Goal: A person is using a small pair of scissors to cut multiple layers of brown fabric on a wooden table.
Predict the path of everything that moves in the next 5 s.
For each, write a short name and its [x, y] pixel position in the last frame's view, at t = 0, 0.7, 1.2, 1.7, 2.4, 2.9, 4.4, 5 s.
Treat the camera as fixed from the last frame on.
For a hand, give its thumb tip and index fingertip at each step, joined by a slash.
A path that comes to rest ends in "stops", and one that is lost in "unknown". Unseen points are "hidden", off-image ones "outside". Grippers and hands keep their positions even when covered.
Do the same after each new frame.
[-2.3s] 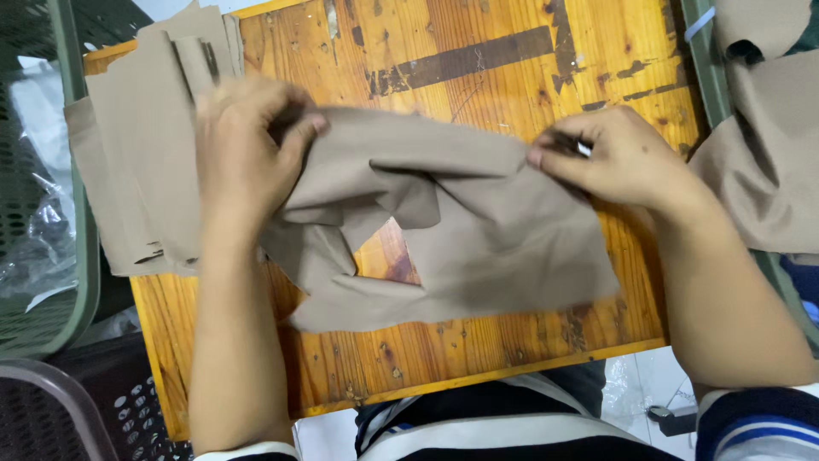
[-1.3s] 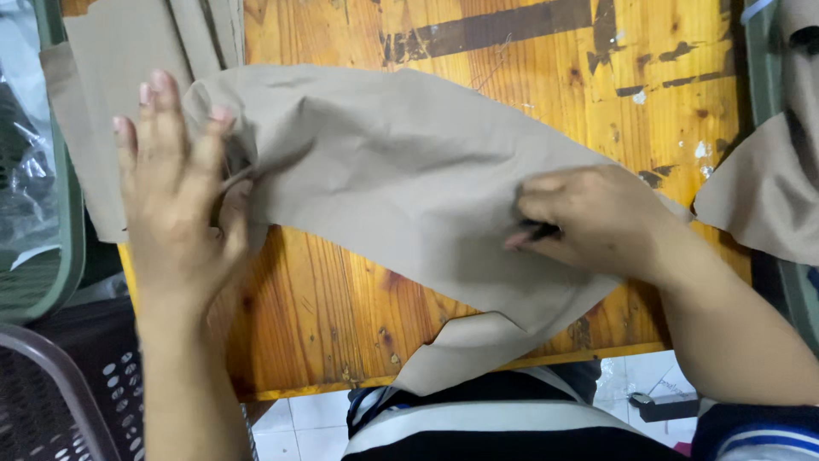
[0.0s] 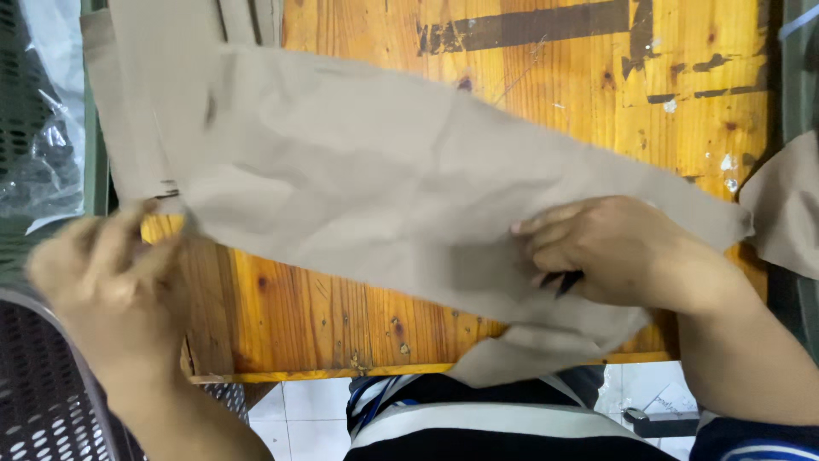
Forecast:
brown fabric panel: [429, 199] [452, 242] [439, 235] [443, 235] [442, 227] [441, 231] [451, 234] [449, 223]
small black thread snips: [563, 278] [613, 132] [721, 85] [651, 113] [613, 149] [681, 128] [673, 131] [726, 107]
left hand: [177, 214]/[193, 227] [501, 204]/[506, 144] [467, 187]/[449, 109] [555, 151]/[530, 139] [544, 159]/[541, 138] [559, 202]/[550, 151] [596, 186]/[582, 146] [592, 178]/[533, 151]
right hand: [572, 277]/[538, 280] [598, 144]/[583, 127] [697, 88]/[702, 59] [652, 101]/[621, 116] [598, 150]/[584, 139] [687, 118]/[670, 107] [595, 160]/[652, 156] [703, 124]/[698, 127]

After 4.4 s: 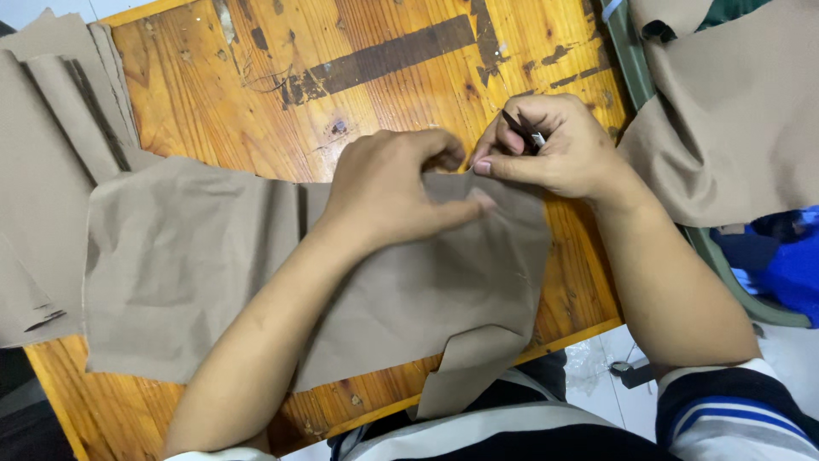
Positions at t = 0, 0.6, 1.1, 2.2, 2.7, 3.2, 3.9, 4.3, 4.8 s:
small black thread snips: [529, 134] [560, 107] [555, 130] [532, 145] [520, 150] [525, 151] [523, 148] [516, 154] [517, 154]
left hand: [475, 202]/[458, 165] [477, 190]/[410, 182] [487, 206]/[486, 180] [476, 176]/[472, 180] [475, 175]/[474, 181] [478, 179]/[476, 180] stops
right hand: [473, 175]/[518, 161] [542, 129]/[549, 126] [518, 139]/[500, 124] [499, 165]/[491, 146] [491, 166]/[485, 148] [497, 168]/[491, 149] [494, 167]/[486, 148] [488, 173]/[483, 157] [486, 175]/[479, 154]

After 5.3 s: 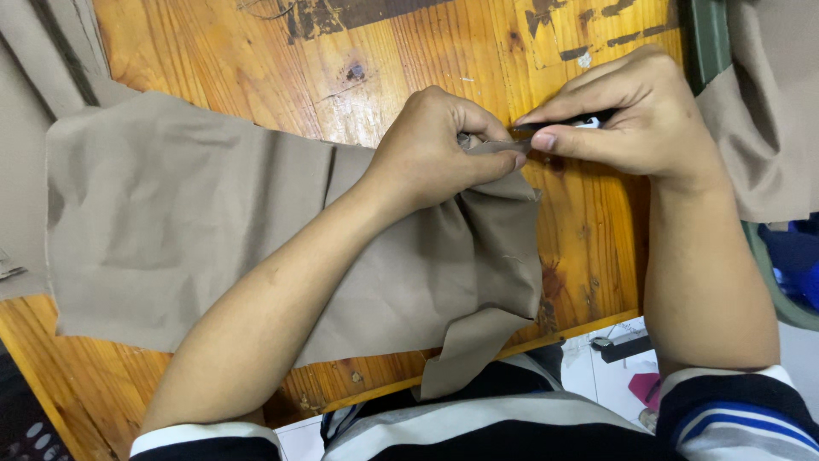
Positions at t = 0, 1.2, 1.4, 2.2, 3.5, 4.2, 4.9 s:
small black thread snips: [569, 122] [563, 128] [561, 126] [562, 122] [606, 111] [576, 120] [581, 118]
left hand: [519, 156]/[513, 162] [518, 161]/[513, 167] [518, 161]/[489, 176] [513, 159]/[497, 171] [516, 165]/[505, 145] [522, 153]/[511, 154] [519, 156]/[516, 151]
right hand: [529, 143]/[526, 116] [525, 147]/[524, 132] [519, 149]/[518, 128] [520, 143]/[518, 120] [549, 134]/[559, 128] [537, 141]/[538, 118] [542, 134]/[547, 120]

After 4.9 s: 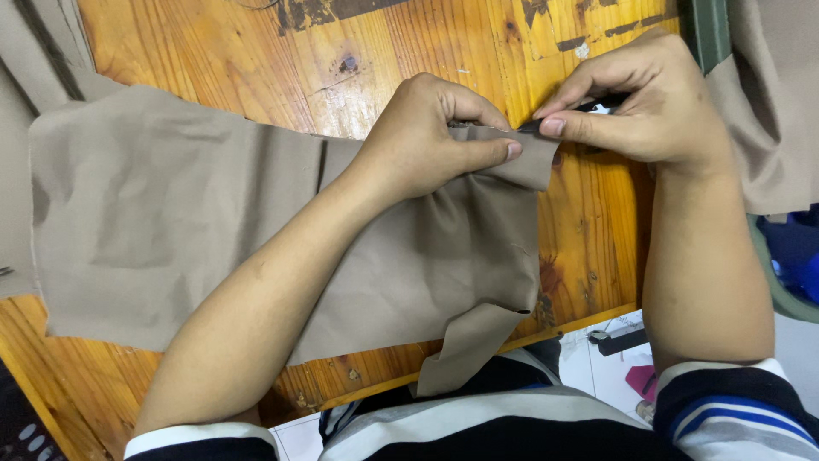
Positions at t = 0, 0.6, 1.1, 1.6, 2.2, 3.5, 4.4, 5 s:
small black thread snips: [578, 110] [578, 108] [577, 109] [574, 110] [574, 108] [561, 107] [550, 114] [547, 115]
left hand: [516, 149]/[513, 144] [517, 149]/[514, 147] [515, 149]/[513, 147] [518, 149]/[514, 147] [516, 149]/[513, 147] [519, 156]/[491, 156] [522, 154]/[498, 149] [517, 151]/[484, 152]
right hand: [539, 126]/[544, 112] [537, 129]/[546, 108] [537, 131]/[545, 110] [532, 134]/[543, 116] [531, 129]/[543, 114] [520, 130]/[527, 107] [513, 134]/[526, 122] [509, 136]/[516, 113]

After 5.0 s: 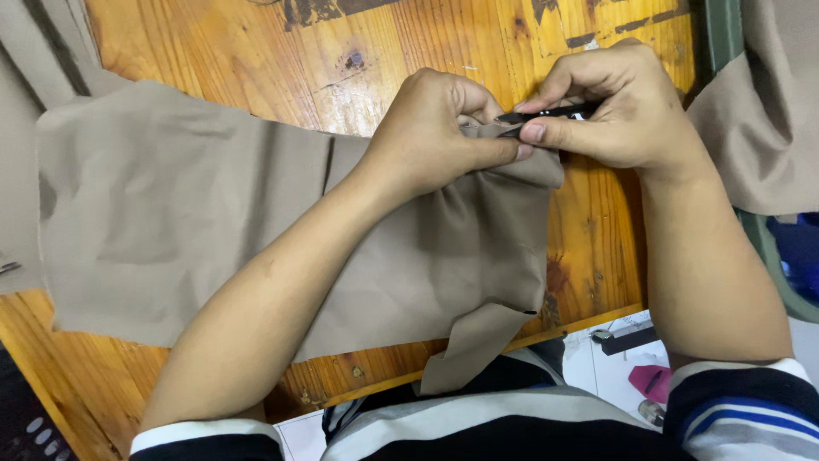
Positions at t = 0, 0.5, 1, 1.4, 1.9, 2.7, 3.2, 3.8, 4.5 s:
brown fabric panel: [356, 245] [356, 245] [358, 247] [366, 240] [370, 235] [363, 235] stops
small black thread snips: [557, 113] [549, 116] [566, 114] [611, 97] [595, 96] [578, 104] stops
left hand: [526, 149]/[492, 150] [528, 146]/[506, 147] [530, 144]/[509, 126] [525, 145]/[524, 137] [529, 146]/[540, 121] [524, 147]/[534, 128] [524, 150]/[536, 128] [527, 147]/[530, 141] [525, 149]/[529, 139]
right hand: [518, 134]/[525, 111] [510, 130]/[529, 130] [519, 148]/[531, 128] [572, 142]/[564, 93] [551, 119]/[538, 95] [540, 121]/[537, 107] [538, 122]/[539, 108] [542, 121]/[537, 102] [538, 125]/[535, 111]

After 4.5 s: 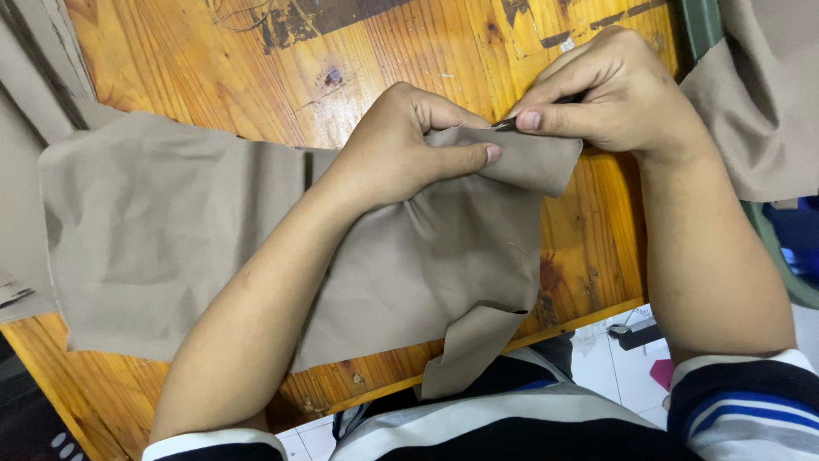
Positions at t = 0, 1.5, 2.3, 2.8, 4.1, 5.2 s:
small black thread snips: [550, 106] [552, 105] [542, 109] [541, 109] [531, 111] [531, 110]
left hand: [498, 153]/[503, 144] [497, 153]/[500, 156] [503, 147]/[488, 167] [503, 147]/[438, 165] [503, 147]/[434, 165] [499, 150]/[494, 157]
right hand: [513, 129]/[510, 115] [516, 127]/[510, 108] [504, 131]/[503, 114] [501, 131]/[501, 111] [492, 134]/[495, 113] [492, 129]/[491, 106]

